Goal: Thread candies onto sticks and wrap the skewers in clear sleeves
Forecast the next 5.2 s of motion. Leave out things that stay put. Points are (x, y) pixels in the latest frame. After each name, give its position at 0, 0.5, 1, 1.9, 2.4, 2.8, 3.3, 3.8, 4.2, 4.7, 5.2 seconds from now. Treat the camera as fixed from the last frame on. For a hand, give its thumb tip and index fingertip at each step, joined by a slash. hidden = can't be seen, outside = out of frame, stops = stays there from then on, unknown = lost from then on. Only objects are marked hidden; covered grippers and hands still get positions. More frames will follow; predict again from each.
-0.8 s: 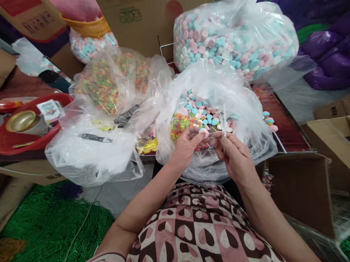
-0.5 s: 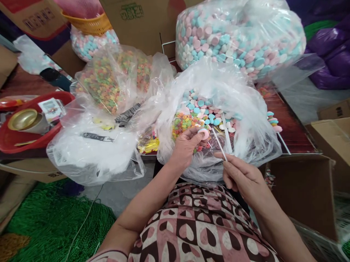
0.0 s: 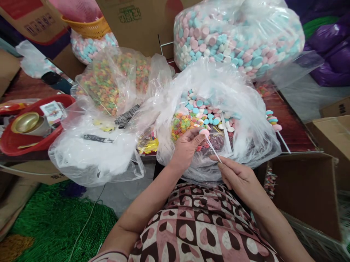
white skewer stick: (214, 149) (216, 152) (240, 139) (220, 147) (215, 148) (216, 149) (232, 142) (215, 148) (218, 145) (233, 144) (234, 142)
pink round marshmallow: (205, 133) (208, 140) (241, 142) (223, 152) (218, 154) (218, 152) (233, 146) (218, 154) (221, 152) (234, 149) (235, 148)
blue round marshmallow: hidden (207, 136) (241, 139) (221, 148) (217, 150) (217, 148) (232, 143) (217, 150) (220, 148) (234, 146) (234, 145)
orange gummy candy: hidden hidden hidden hidden (208, 132) (212, 139) (231, 138) (214, 147) (218, 146) (233, 142) (234, 142)
red gummy candy: hidden hidden hidden hidden hidden hidden hidden (208, 131) (217, 144) (234, 140) (234, 139)
left hand: (206, 132)/(205, 129) (210, 141)/(210, 135) (203, 135)/(206, 131) (207, 133)/(208, 133) (210, 132)/(209, 134) (214, 139)/(211, 143) (209, 145)/(206, 144) (204, 131)/(205, 132) (215, 145)/(215, 146) (208, 120)/(208, 120) (203, 121)/(204, 124)
right hand: (217, 163)/(208, 159) (218, 160)/(210, 160) (237, 144)/(229, 147) (222, 155)/(213, 159) (216, 156)/(209, 161) (215, 155)/(212, 164) (231, 149)/(224, 153) (216, 157)/(211, 164) (219, 152)/(213, 157) (232, 150)/(225, 154) (231, 149)/(224, 154)

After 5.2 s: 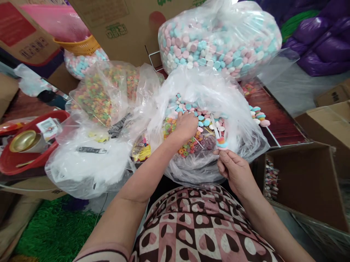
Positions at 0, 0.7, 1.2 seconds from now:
white skewer stick: (221, 143) (220, 143) (215, 130)
pink round marshmallow: (223, 148) (222, 148) (217, 135)
blue round marshmallow: (222, 145) (221, 145) (216, 132)
orange gummy candy: (221, 142) (220, 142) (214, 128)
red gummy candy: (221, 139) (220, 139) (213, 126)
left hand: (194, 124)/(195, 126) (202, 129)/(202, 131) (202, 135)/(199, 138)
right hand: (219, 150)/(215, 155) (218, 149)/(213, 154) (206, 141)/(204, 137)

